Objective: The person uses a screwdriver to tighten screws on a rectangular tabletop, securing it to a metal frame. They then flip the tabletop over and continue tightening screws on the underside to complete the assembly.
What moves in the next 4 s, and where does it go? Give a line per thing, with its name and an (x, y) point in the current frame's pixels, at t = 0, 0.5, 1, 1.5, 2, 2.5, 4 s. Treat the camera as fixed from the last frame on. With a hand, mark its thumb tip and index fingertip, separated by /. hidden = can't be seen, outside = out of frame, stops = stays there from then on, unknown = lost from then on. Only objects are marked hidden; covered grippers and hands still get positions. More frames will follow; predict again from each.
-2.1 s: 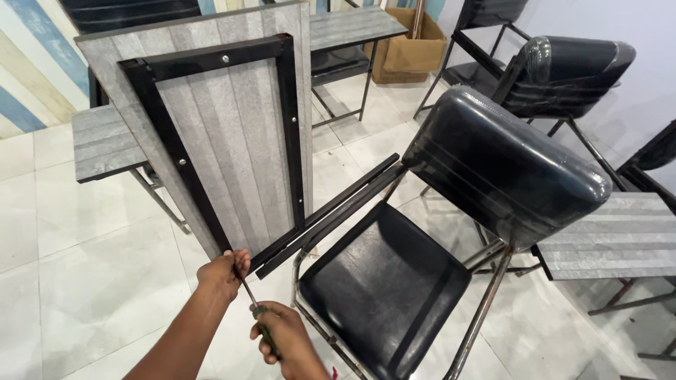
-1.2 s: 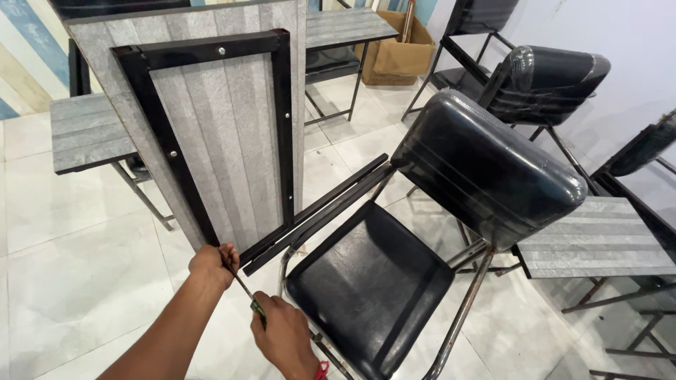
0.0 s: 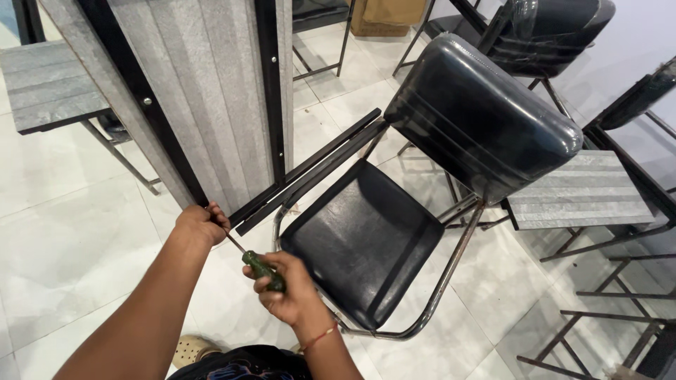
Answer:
right hand: (257, 267)/(249, 255) (259, 275)/(248, 245) (252, 270)/(249, 247) (264, 259)/(251, 264) (247, 278)/(248, 255) (251, 266)/(244, 262) (247, 269)/(247, 255)

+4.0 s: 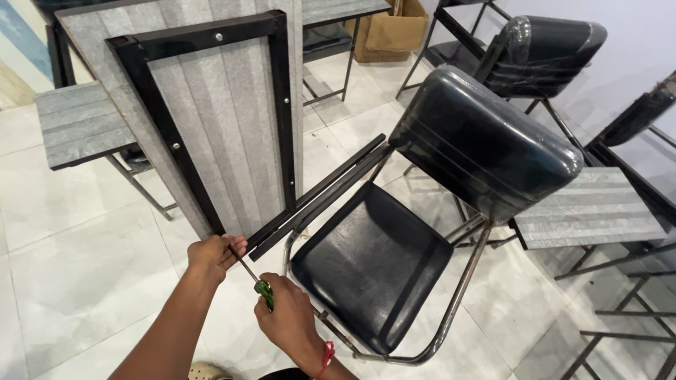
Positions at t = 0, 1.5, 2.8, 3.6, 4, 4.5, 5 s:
green-handled screwdriver: (257, 281) (257, 283) (255, 290) (242, 199) outside outside outside
grey striped tabletop with black metal frame: (217, 125) (212, 121) (217, 123) (172, 121) (160, 134) (148, 113) (199, 146)
left hand: (227, 237)/(231, 238) (222, 239)/(231, 235) (222, 237)/(230, 234) (110, 132)/(108, 136) outside outside outside/(120, 17)
right hand: (261, 294)/(262, 281) (263, 303)/(265, 289) (262, 303)/(258, 302) (247, 230)/(258, 220) (120, 14)/outside outside (134, 11)/outside

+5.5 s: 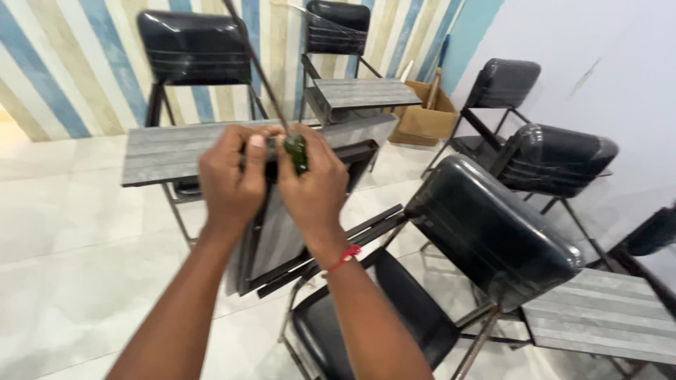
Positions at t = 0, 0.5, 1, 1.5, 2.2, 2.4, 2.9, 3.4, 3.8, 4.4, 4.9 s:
green-handled screwdriver: (277, 108) (385, 215) outside outside outside outside outside outside outside outside outside
grey striped tabletop with black metal frame: (285, 206) (344, 290) outside outside (360, 373) (363, 372) (351, 366) (354, 368) (359, 371) outside outside
left hand: (259, 131)/(266, 136) (338, 268)/(331, 254) outside outside outside outside outside outside outside outside outside
right hand: (281, 138)/(295, 122) (352, 257)/(364, 235) outside outside outside outside outside outside outside outside outside

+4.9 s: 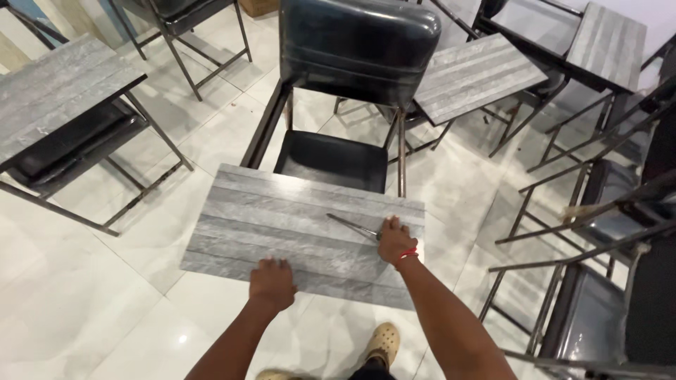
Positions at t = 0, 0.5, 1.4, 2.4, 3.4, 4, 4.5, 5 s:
green-handled screwdriver: (361, 229) (347, 204) (278, 155) (285, 156) (298, 220) (259, 247) (256, 264) (291, 306)
grey striped tabletop with black metal frame: (306, 234) (307, 235) (327, 212) (313, 218) (357, 238) (348, 242) (347, 251) (347, 258)
left hand: (295, 290)/(282, 260) (275, 246)/(270, 249) (271, 162)/(260, 156) (266, 150)/(251, 160) (287, 182)/(289, 168) (259, 207)/(284, 188) (256, 219)/(275, 195) (254, 255)/(258, 237)
right hand: (384, 241)/(388, 217) (370, 220)/(370, 217) (291, 177)/(296, 173) (291, 173)/(295, 172) (298, 249)/(316, 232) (250, 278)/(286, 259) (254, 299)/(283, 271) (284, 327)/(307, 308)

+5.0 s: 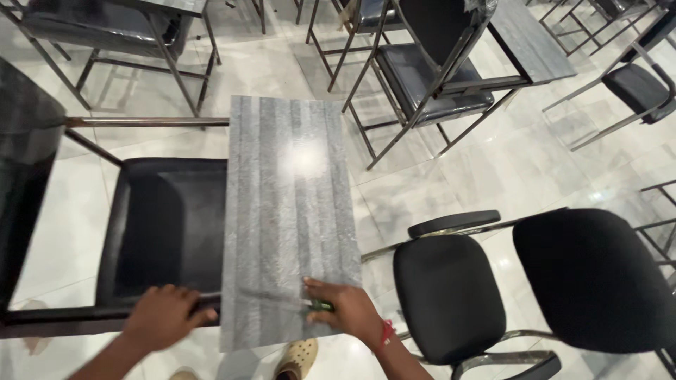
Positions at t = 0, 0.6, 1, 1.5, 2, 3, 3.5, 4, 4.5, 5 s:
green-handled screwdriver: (296, 301) (324, 192) (327, 164) (318, 110) (318, 87) (305, 87) (308, 81) (306, 74) (306, 112) (304, 111)
grey striped tabletop with black metal frame: (287, 220) (264, 231) (266, 213) (271, 163) (273, 143) (268, 97) (267, 87) (272, 80) (276, 131) (278, 118)
left hand: (215, 314)/(195, 300) (208, 214)/(207, 229) (203, 204)/(212, 228) (215, 154)/(220, 180) (222, 134)/(232, 160) (224, 86)/(232, 112) (223, 80)/(228, 105) (230, 67)/(216, 68) (264, 131)/(244, 113) (260, 147)/(263, 131)
right hand: (310, 318)/(307, 285) (321, 207)/(330, 195) (320, 181)/(331, 170) (313, 121)/(323, 112) (314, 101)/(323, 91) (307, 103)/(312, 88) (307, 99)/(312, 84) (306, 91)/(312, 79) (309, 125)/(314, 115) (307, 120)/(315, 112)

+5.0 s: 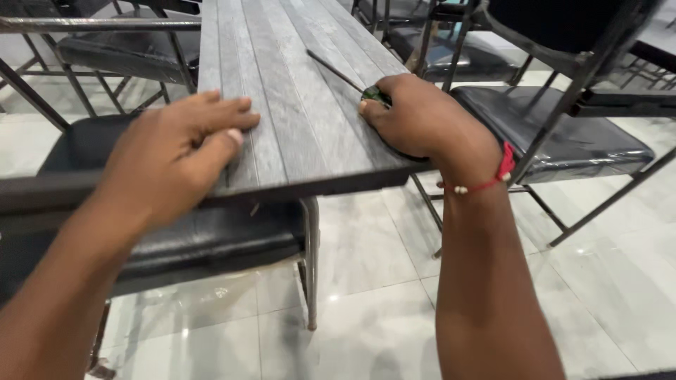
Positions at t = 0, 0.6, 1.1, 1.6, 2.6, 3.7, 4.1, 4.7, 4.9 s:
green-handled screwdriver: (354, 85) (332, 201) (322, 215) (326, 205) (299, 181) (329, 200) (307, 275) (298, 278) (305, 279)
grey striped tabletop with black metal frame: (290, 84) (310, 129) (282, 91) (275, 91) (189, 109) (240, 92) (231, 93) (238, 102) (240, 104)
left hand: (231, 142)/(251, 115) (276, 213)/(280, 153) (200, 187)/(171, 101) (208, 186)/(179, 97) (204, 214)/(145, 137) (193, 199)/(146, 117) (200, 195)/(124, 176) (207, 193)/(133, 172) (209, 196)/(136, 179)
right hand: (359, 104)/(377, 98) (343, 255)/(339, 217) (353, 250)/(348, 232) (326, 242)/(334, 229) (282, 209)/(301, 181) (325, 246)/(341, 211) (296, 311)/(312, 274) (294, 310)/(304, 268) (313, 309)/(303, 272)

